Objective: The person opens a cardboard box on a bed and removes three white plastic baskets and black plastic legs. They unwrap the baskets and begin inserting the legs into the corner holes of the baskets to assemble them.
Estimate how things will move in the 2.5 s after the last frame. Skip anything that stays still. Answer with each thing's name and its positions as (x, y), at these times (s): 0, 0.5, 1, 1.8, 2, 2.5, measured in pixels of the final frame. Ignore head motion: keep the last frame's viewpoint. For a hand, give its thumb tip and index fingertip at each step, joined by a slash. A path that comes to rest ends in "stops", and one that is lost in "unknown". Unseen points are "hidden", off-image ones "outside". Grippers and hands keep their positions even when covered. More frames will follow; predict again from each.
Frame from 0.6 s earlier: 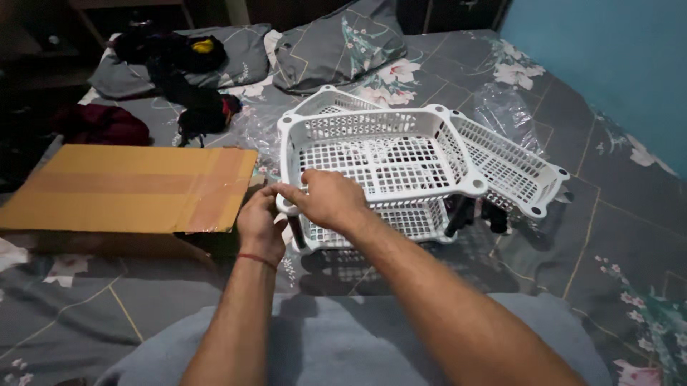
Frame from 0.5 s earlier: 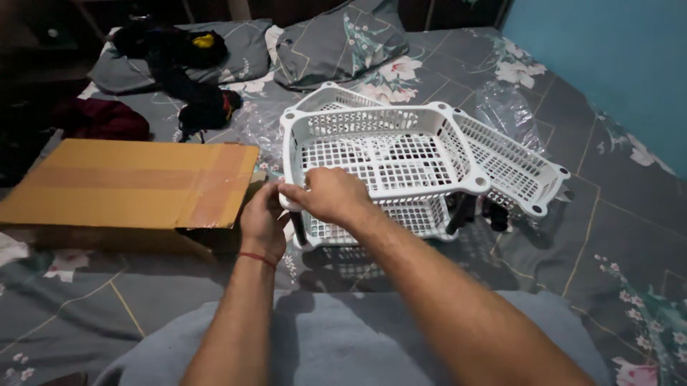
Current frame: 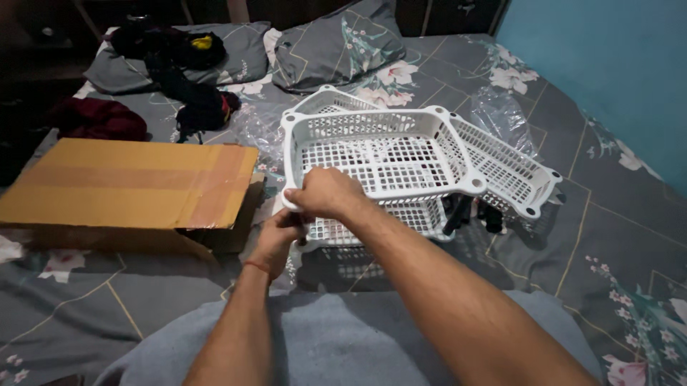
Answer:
left hand: (306, 226)/(311, 213) (316, 208)/(315, 209) (314, 205)/(313, 206) (298, 203)/(304, 195) (271, 142)/(275, 144) (306, 110)/(307, 112)
right hand: (283, 196)/(309, 200) (283, 202)/(318, 196) (286, 201)/(318, 201) (290, 185)/(315, 190) (303, 151)/(320, 159) (307, 109)/(315, 102)

